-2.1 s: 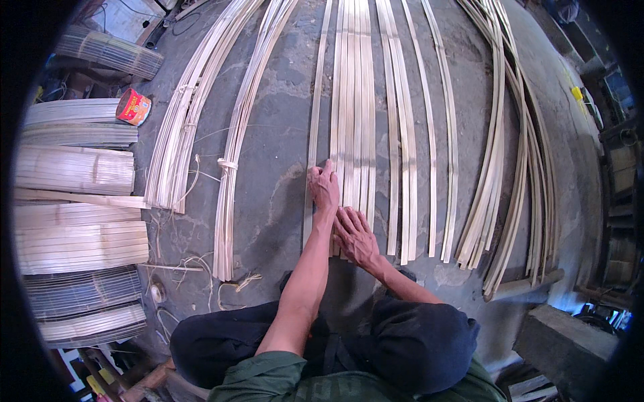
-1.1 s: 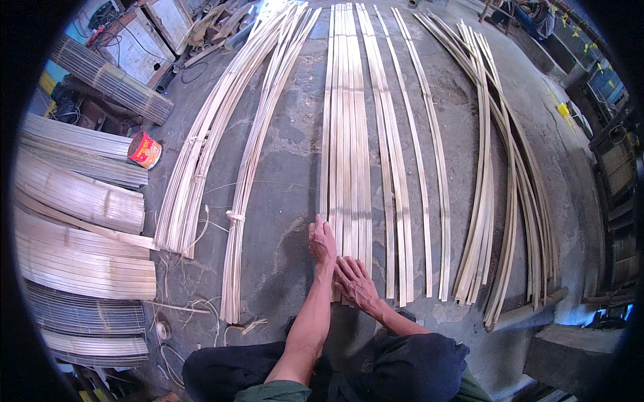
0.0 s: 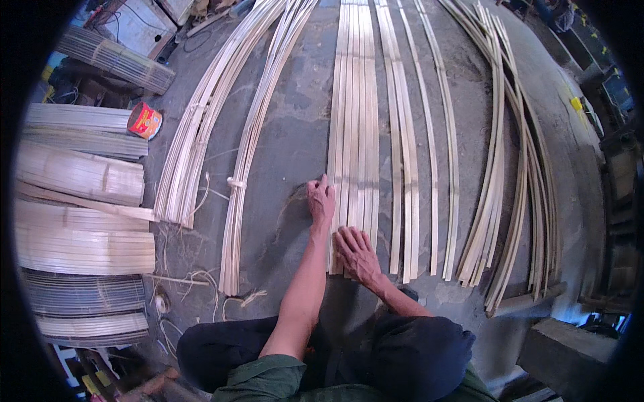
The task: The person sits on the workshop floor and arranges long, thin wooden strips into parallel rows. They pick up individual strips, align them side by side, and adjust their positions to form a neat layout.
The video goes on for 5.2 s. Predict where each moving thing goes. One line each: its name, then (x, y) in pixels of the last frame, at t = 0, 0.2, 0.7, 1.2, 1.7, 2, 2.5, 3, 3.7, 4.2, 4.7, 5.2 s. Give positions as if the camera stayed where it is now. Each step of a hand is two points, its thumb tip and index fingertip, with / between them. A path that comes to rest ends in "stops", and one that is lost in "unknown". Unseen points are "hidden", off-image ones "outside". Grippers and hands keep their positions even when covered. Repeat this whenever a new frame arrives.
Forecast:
long thin wooden strip: (333, 111) (337, 117) (339, 119) (351, 99) stops
long thin wooden strip: (429, 121) (429, 121) (429, 121) (429, 121) (443, 132) (455, 127) (403, 113) (393, 114) (424, 116) (434, 122) (434, 138) (433, 121)
long thin wooden strip: (452, 123) (452, 123) (452, 123) (452, 123) (452, 123) (452, 123) (452, 123) (452, 123) (452, 123) (452, 123) (452, 123) (472, 139)
bunch of flat wooden strips: (404, 119) (404, 119) (404, 119) (404, 119) (404, 119) (404, 119) (404, 119) (404, 119) (437, 115) (457, 122) (459, 128) (459, 128)
left hand: (332, 189)/(326, 176) (333, 191)/(329, 177) (344, 195)/(332, 178) (342, 194)/(329, 180) (403, 223)/(400, 205) (382, 209)/(376, 190) (378, 210)/(375, 190) (378, 210)/(376, 190) (410, 235)/(412, 216) (411, 240)/(415, 220) (412, 239)/(418, 222) (417, 246)/(418, 222)
right hand: (342, 255)/(341, 234) (343, 255)/(342, 234) (342, 255)/(341, 234) (375, 249)/(380, 233) (426, 246)/(440, 232) (429, 243)/(436, 235) (385, 240)/(395, 226) (384, 242)/(389, 227) (417, 238)/(424, 226) (421, 241)/(426, 226) (419, 243)/(424, 228) (450, 242)/(456, 237)

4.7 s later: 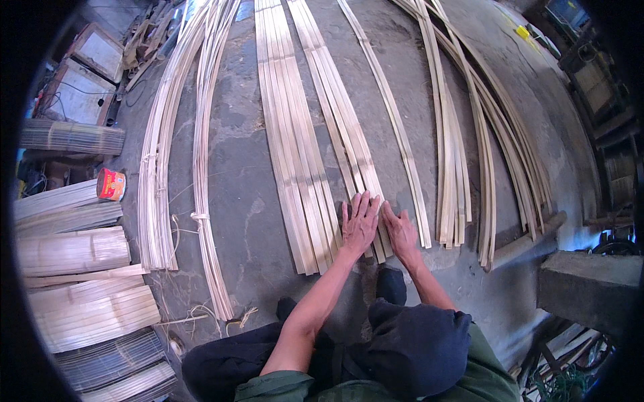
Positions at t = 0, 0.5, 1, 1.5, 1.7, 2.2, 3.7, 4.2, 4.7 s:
long thin wooden strip: (352, 113) (344, 97) (344, 97) (344, 97) (344, 97) hidden hidden hidden hidden
long thin wooden strip: (395, 109) (390, 100) (393, 87) (355, 93) (367, 94) (356, 94) (338, 90) hidden hidden
long thin wooden strip: (329, 118) (329, 118) (329, 118) (329, 118) (329, 118) (329, 118) (315, 96) (302, 96) (307, 99)
bunch of flat wooden strips: (342, 115) (342, 115) (342, 115) (342, 115) (342, 115) (342, 115) (321, 88) (324, 90) (328, 93)
left hand: (377, 217)/(377, 198) (385, 222)/(378, 198) (387, 223)/(382, 201) (388, 222)/(383, 200) (387, 222)/(382, 201) (386, 223)/(382, 200) (358, 205)/(344, 197) (333, 184)/(323, 179) (337, 190)/(328, 183)
right hand: (386, 219)/(386, 203) (418, 208)/(424, 201) (421, 211)/(427, 194) (396, 209)/(401, 194) (404, 208)/(408, 193) (393, 210)/(394, 197) (374, 211)/(379, 195) (357, 214)/(361, 199) (363, 220)/(365, 206)

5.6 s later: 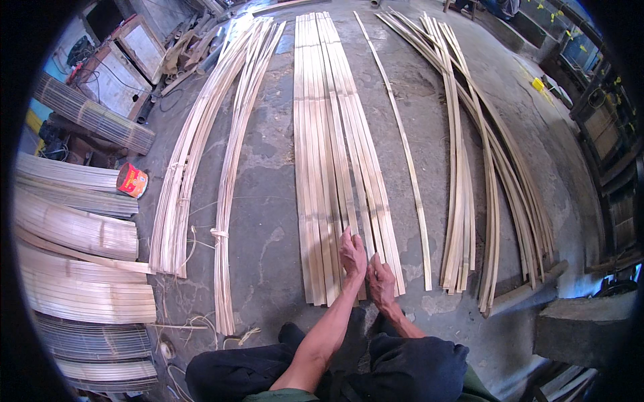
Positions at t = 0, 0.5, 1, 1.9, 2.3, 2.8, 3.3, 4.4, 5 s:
long thin wooden strip: (404, 142) (404, 142) (404, 142) (404, 142) (404, 142) (404, 142) (410, 142) (389, 143) (391, 149)
bunch of flat wooden strips: (361, 144) (364, 145) (360, 145) (365, 154) (363, 149) (367, 145) (375, 148) stops
left hand: (357, 236)/(348, 227) (360, 237)/(350, 228) (366, 240)/(355, 226) (367, 242)/(357, 231) (369, 220)/(355, 200) (371, 219)/(357, 200) (399, 251)/(392, 229) (397, 267)/(395, 246) (398, 267)/(395, 246)
right hand: (371, 268)/(377, 255) (373, 268)/(380, 255) (370, 274)/(374, 259) (369, 276)/(378, 258) (369, 276)/(378, 256) (368, 275)/(377, 255) (424, 266)/(434, 253) (404, 259)/(408, 250) (404, 259)/(407, 249)

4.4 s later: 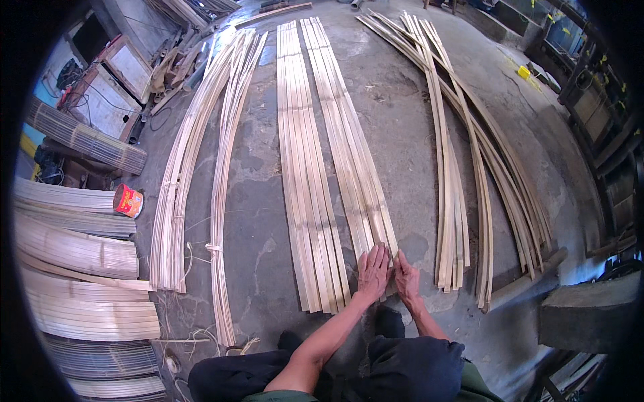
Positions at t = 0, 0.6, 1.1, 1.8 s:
long thin wooden strip: (366, 148) (369, 153) (374, 165) (371, 168)

